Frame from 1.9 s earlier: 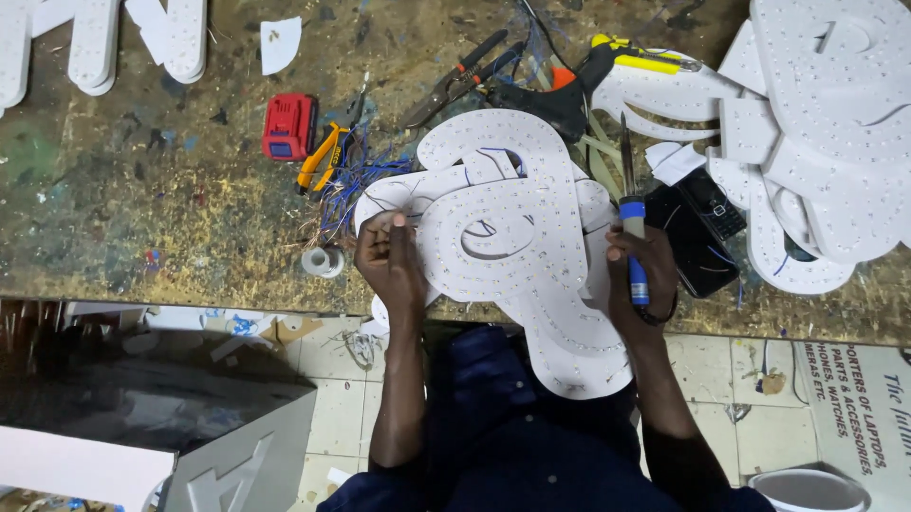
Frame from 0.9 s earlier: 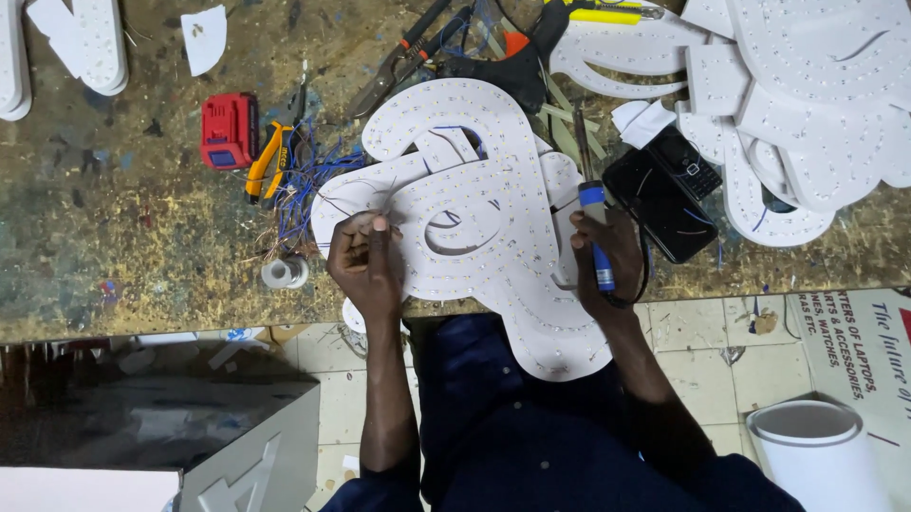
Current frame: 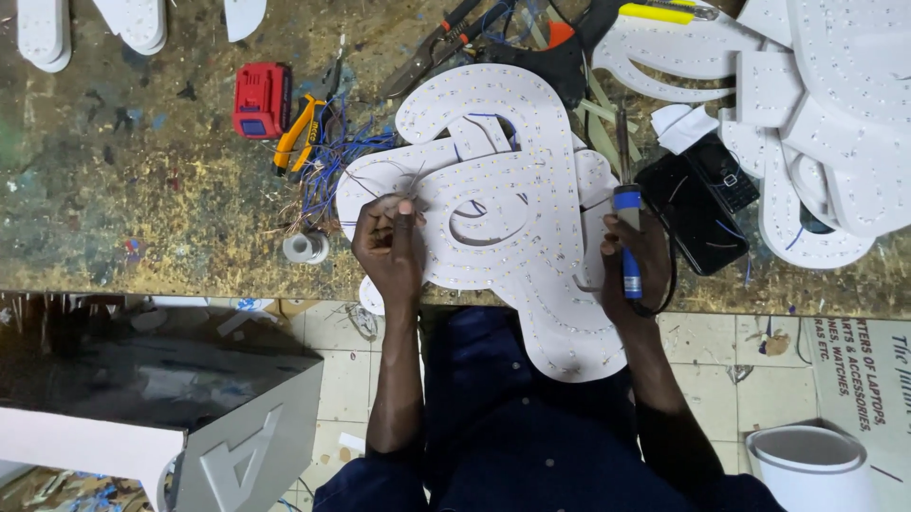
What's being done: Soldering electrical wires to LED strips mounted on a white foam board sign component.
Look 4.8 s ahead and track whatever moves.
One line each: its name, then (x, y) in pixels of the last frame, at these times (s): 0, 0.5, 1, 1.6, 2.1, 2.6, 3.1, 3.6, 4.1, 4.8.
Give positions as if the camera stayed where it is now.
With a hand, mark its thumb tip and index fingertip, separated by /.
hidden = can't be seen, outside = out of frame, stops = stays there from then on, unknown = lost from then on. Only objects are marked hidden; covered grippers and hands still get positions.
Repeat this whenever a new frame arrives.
thin solder wire: (380, 192) (381, 193) (366, 194) (403, 210) (472, 166) (514, 144) (518, 154) (496, 166) (490, 164) hidden
left hand: (405, 201)/(403, 196) (393, 204)/(390, 200) (366, 214)/(364, 211) (410, 232)/(415, 223) (501, 183)/(503, 182) (546, 172)/(544, 171) (541, 180)/(538, 176) (533, 187)/(528, 185) (512, 186)/(509, 185) (510, 170)/(504, 168)
right hand: (608, 239)/(606, 219) (611, 247)/(608, 219) (619, 255)/(612, 226) (602, 254)/(599, 236) (595, 255)/(589, 233) (601, 256)/(597, 234) stops

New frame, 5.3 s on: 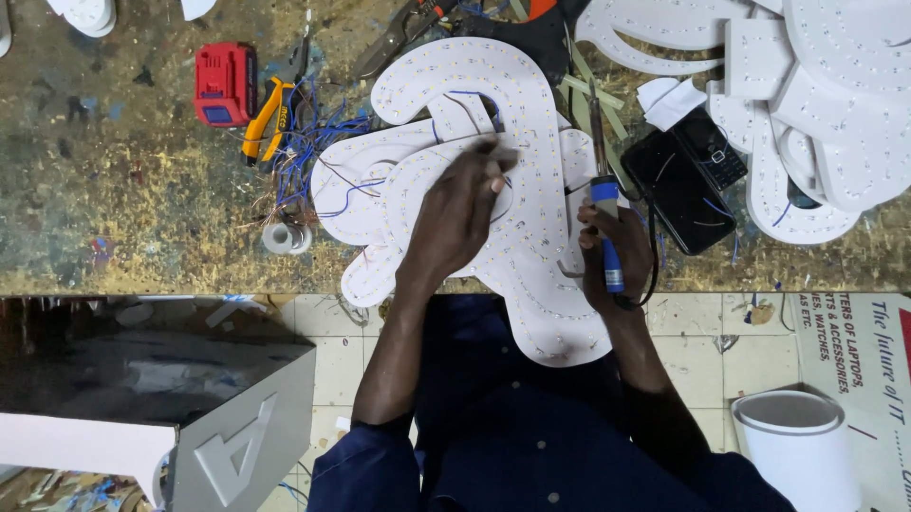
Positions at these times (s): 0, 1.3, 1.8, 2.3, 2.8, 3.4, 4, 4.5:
left hand: (501, 177)/(498, 171) (373, 255)/(379, 242) (420, 218)/(432, 205) (381, 193)/(386, 178) (401, 107)/(401, 74) (472, 175)/(489, 137) (395, 231)/(396, 190) (444, 279)/(452, 240)
right hand: (585, 232)/(580, 209) (580, 235)/(580, 211) (574, 237)/(573, 226) (568, 232)/(560, 235) (558, 243)/(562, 227) (571, 234)/(554, 226) (564, 228)/(554, 225) (565, 225)/(561, 233)

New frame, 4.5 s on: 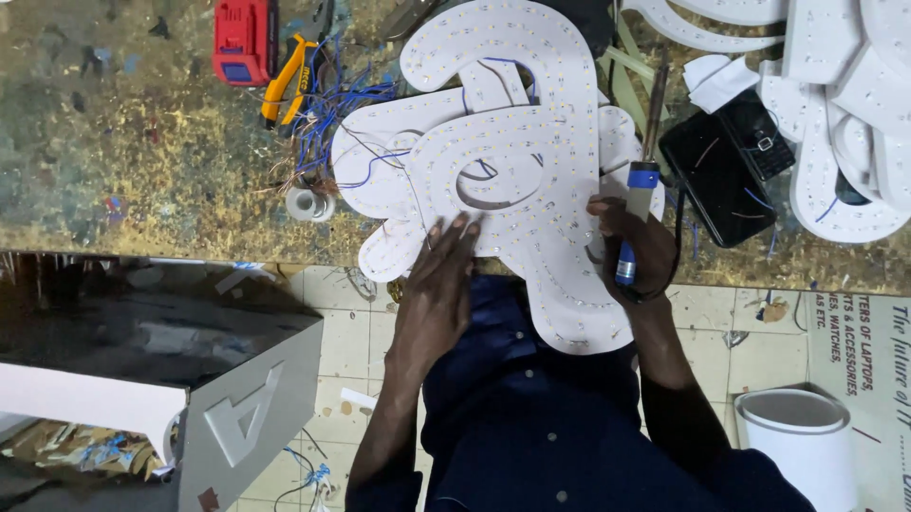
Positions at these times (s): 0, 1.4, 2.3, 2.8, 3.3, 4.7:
thin solder wire: hidden (455, 156) (455, 156) (455, 156) (455, 156) (498, 161)
left hand: (467, 264)/(479, 223) (555, 197)/(577, 150) (557, 199)/(578, 155) (556, 202)/(577, 156) (558, 201)/(580, 159) (544, 192)/(566, 176)

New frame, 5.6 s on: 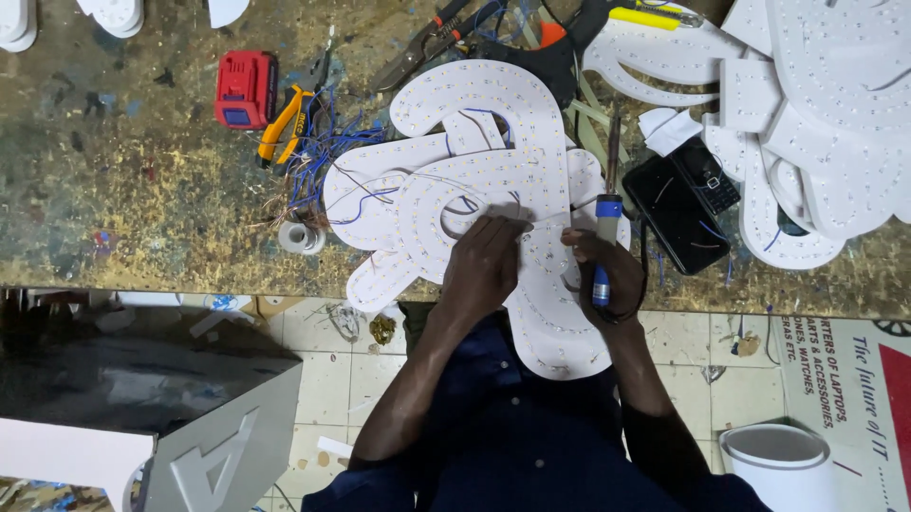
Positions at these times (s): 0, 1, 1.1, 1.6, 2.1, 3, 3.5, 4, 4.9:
blue soldering iron: (608, 210) (618, 195) (615, 194) (594, 206) (603, 212) (601, 205) (598, 209) stops
thin solder wire: (477, 198) (400, 177) (389, 148) (401, 85) (398, 92) (398, 100) (395, 108) stops
left hand: (512, 233)/(528, 227) (412, 191)/(414, 191) (395, 164)/(397, 157) (400, 104)/(402, 105) (396, 108)/(399, 109) (397, 113)/(402, 111) (393, 121)/(396, 118) (396, 122)/(400, 119) (397, 127)/(399, 124)
right hand: (572, 245)/(567, 254) (597, 236)/(582, 217) (587, 240)/(576, 218) (542, 262)/(556, 227) (563, 267)/(569, 235) (562, 251)/(563, 224) (559, 255)/(561, 228) (560, 252)/(564, 226) (561, 263)/(565, 237)

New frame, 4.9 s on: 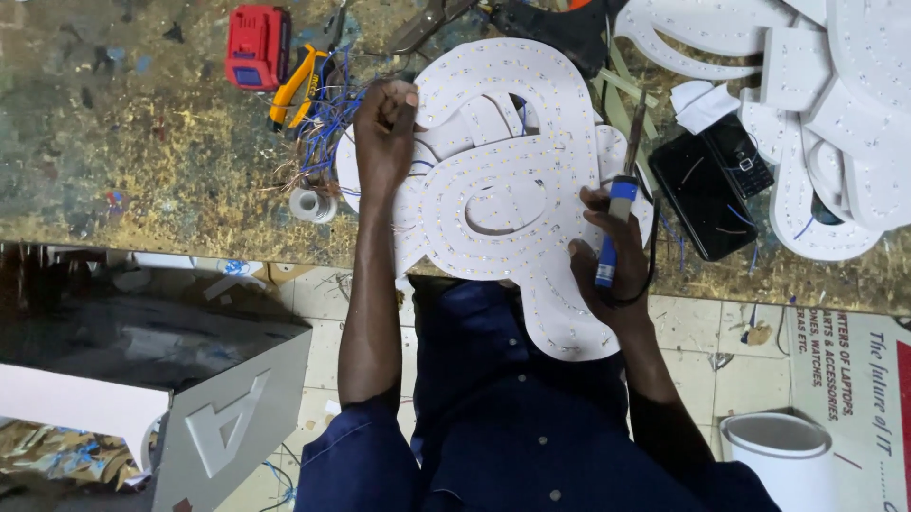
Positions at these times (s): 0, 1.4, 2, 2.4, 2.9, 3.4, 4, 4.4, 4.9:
blue soldering iron: (622, 192) (596, 114) (589, 131) stops
white foam letter 'a' with LEDs: (537, 203) (560, 216) stops
thin solder wire: (413, 78) (440, 69) (446, 78) (469, 98) (473, 108) stops
left hand: (414, 95)/(416, 92) (448, 92)/(448, 85) (447, 104)/(451, 98) (472, 124)/(470, 118) (467, 126)/(468, 120) (467, 125)/(467, 121) stops
right hand: (579, 245)/(585, 218) (614, 119)/(605, 103) (618, 144)/(612, 131) (644, 144)/(631, 134) (640, 132)/(621, 131) (639, 132)/(621, 137) (644, 129)/(624, 130) stops

